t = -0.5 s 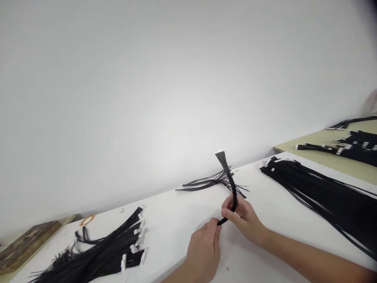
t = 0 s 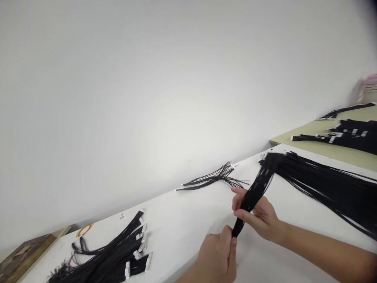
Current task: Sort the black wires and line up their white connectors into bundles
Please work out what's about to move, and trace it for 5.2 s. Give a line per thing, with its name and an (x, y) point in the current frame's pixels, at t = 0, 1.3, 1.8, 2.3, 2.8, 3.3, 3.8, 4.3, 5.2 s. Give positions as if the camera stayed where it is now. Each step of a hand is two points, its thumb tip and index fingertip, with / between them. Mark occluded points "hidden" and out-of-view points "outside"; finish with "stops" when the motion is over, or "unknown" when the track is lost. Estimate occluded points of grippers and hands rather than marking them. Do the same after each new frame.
neat black wire bundle with white connectors: (246, 209) (321, 177) hidden hidden hidden hidden hidden hidden hidden
loose-ended black wire bundle with white connectors: hidden hidden hidden (96, 257) (101, 254) (92, 237) (133, 196) (203, 233) (225, 236)
left hand: (234, 241)/(236, 247) (235, 243)/(230, 214) (247, 260)/(251, 249) (255, 268)/(246, 230) (254, 271)/(249, 234) unknown
right hand: (238, 213)/(231, 191) (306, 162)/(313, 163) (220, 191)/(217, 182) (139, 231)/(131, 229) (139, 220)/(138, 224) (135, 201)/(133, 203) (180, 178)/(181, 177) (225, 186)/(223, 185) (219, 198)/(218, 187)

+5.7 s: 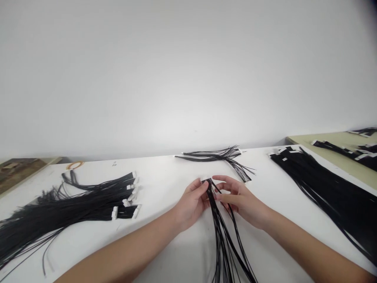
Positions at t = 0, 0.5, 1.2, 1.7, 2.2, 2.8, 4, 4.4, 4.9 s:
loose-ended black wire bundle with white connectors: (219, 226) (212, 227) (201, 233) (202, 224) (202, 224) (203, 220) (206, 220) (212, 225) (210, 231)
left hand: (209, 182)/(209, 185) (190, 167)/(190, 171) (199, 175)/(207, 183) (188, 169)/(195, 167) (189, 169)/(197, 167) (184, 166)/(190, 174) (186, 169)/(192, 174) (206, 180)/(213, 180) (213, 200)/(216, 183)
right hand: (218, 196)/(214, 179) (226, 212)/(221, 202) (239, 175)/(225, 173) (242, 203)/(225, 208) (259, 184)/(219, 177) (260, 156)/(244, 159) (259, 160)/(260, 152) (237, 170)/(232, 166) (223, 188)/(220, 178)

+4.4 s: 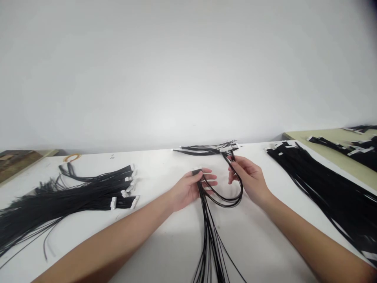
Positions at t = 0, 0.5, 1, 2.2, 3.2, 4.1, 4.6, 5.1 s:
loose-ended black wire bundle with white connectors: (207, 212) (206, 218) (203, 219) (200, 218) (200, 216) (199, 216) (199, 216) (204, 218)
left hand: (203, 171)/(210, 172) (209, 190)/(213, 175) (205, 171)/(209, 177) (199, 166)/(200, 174) (193, 163)/(197, 172) (195, 163)/(204, 176) (195, 166)/(208, 180) (200, 169)/(208, 177)
right hand: (233, 162)/(228, 159) (219, 179)/(217, 170) (220, 184)/(211, 178) (204, 208)/(205, 206) (210, 197)/(208, 197) (209, 207)/(205, 206) (196, 218)/(199, 218) (200, 205)/(206, 211)

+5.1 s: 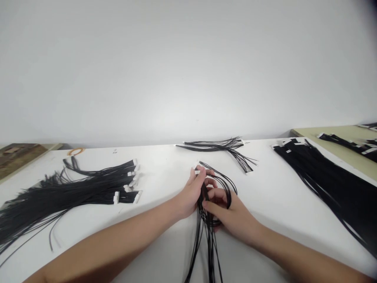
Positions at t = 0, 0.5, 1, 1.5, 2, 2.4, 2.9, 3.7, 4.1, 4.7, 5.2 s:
loose-ended black wire bundle with white connectors: (207, 216) (230, 207) (231, 206) (231, 206) (233, 206) (232, 207) (226, 210) (218, 215) (231, 206) stops
left hand: (204, 165)/(212, 174) (217, 195)/(204, 171) (220, 196)/(204, 172) (213, 184)/(207, 171) (214, 175)/(208, 168) (211, 172)/(206, 174) (212, 174)/(205, 174) (218, 199)/(211, 173) (205, 195)/(207, 175) (199, 192)/(210, 173) (197, 191)/(211, 172)
right hand: (203, 202)/(209, 208) (222, 180)/(224, 185) (222, 183)/(224, 188) (219, 182)/(217, 186) (221, 181)/(217, 182) (225, 184)/(216, 177) (217, 194)/(207, 192) (224, 204)/(219, 201) (239, 184)/(223, 181) (239, 171)/(232, 165) (240, 168)/(243, 165)

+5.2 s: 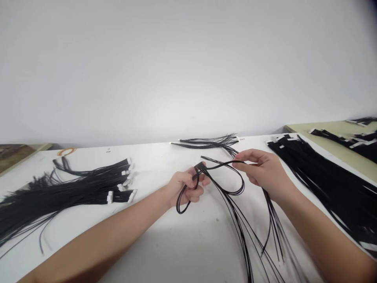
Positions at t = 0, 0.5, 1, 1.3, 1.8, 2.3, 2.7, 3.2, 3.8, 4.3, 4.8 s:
loose-ended black wire bundle with white connectors: (226, 200) (214, 210) (216, 205) (215, 204) (216, 200) (218, 205) (219, 209) (218, 205) (221, 197) (220, 201) (220, 202)
left hand: (192, 188)/(205, 169) (192, 184)/(202, 167) (189, 181)/(198, 165) (188, 178)/(198, 163) (186, 154)/(209, 164) (201, 172)/(216, 176) (204, 174)/(220, 182) (195, 159)/(205, 161) (190, 157)/(199, 165) (197, 159)/(206, 168) (200, 160)/(208, 171)
right hand: (234, 164)/(236, 161) (219, 202)/(204, 193) (221, 179)/(238, 200) (221, 173)/(224, 178) (239, 150)/(237, 164) (248, 147)/(243, 164) (240, 153)/(242, 172) (240, 151)/(238, 170) (220, 168)/(220, 169) (221, 166)/(220, 171) (212, 183)/(210, 192)

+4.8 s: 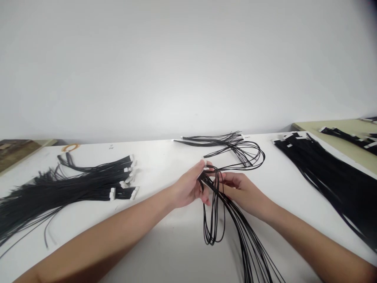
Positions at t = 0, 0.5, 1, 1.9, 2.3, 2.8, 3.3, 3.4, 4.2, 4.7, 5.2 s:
loose-ended black wire bundle with white connectors: (225, 202) (225, 201) (226, 201) (229, 204) (229, 206) (229, 209) (229, 210) (229, 209) (229, 212) stops
left hand: (204, 158)/(212, 169) (202, 159)/(212, 170) (203, 159)/(213, 170) (204, 160)/(211, 169) (204, 160)/(212, 170) (205, 162)/(214, 173) (206, 163)/(215, 173) (207, 163)/(215, 174) (208, 162)/(217, 175) (208, 163)/(218, 175) (210, 167)/(218, 179)
right hand: (216, 182)/(214, 191) (215, 183)/(213, 193) (219, 178)/(219, 187) (296, 131)/(281, 134) (277, 143)/(245, 141) (232, 170)/(228, 175) (232, 170)/(229, 176) (232, 170)/(230, 176) (233, 171)/(230, 175) (234, 171)/(229, 173) (232, 174)/(229, 175)

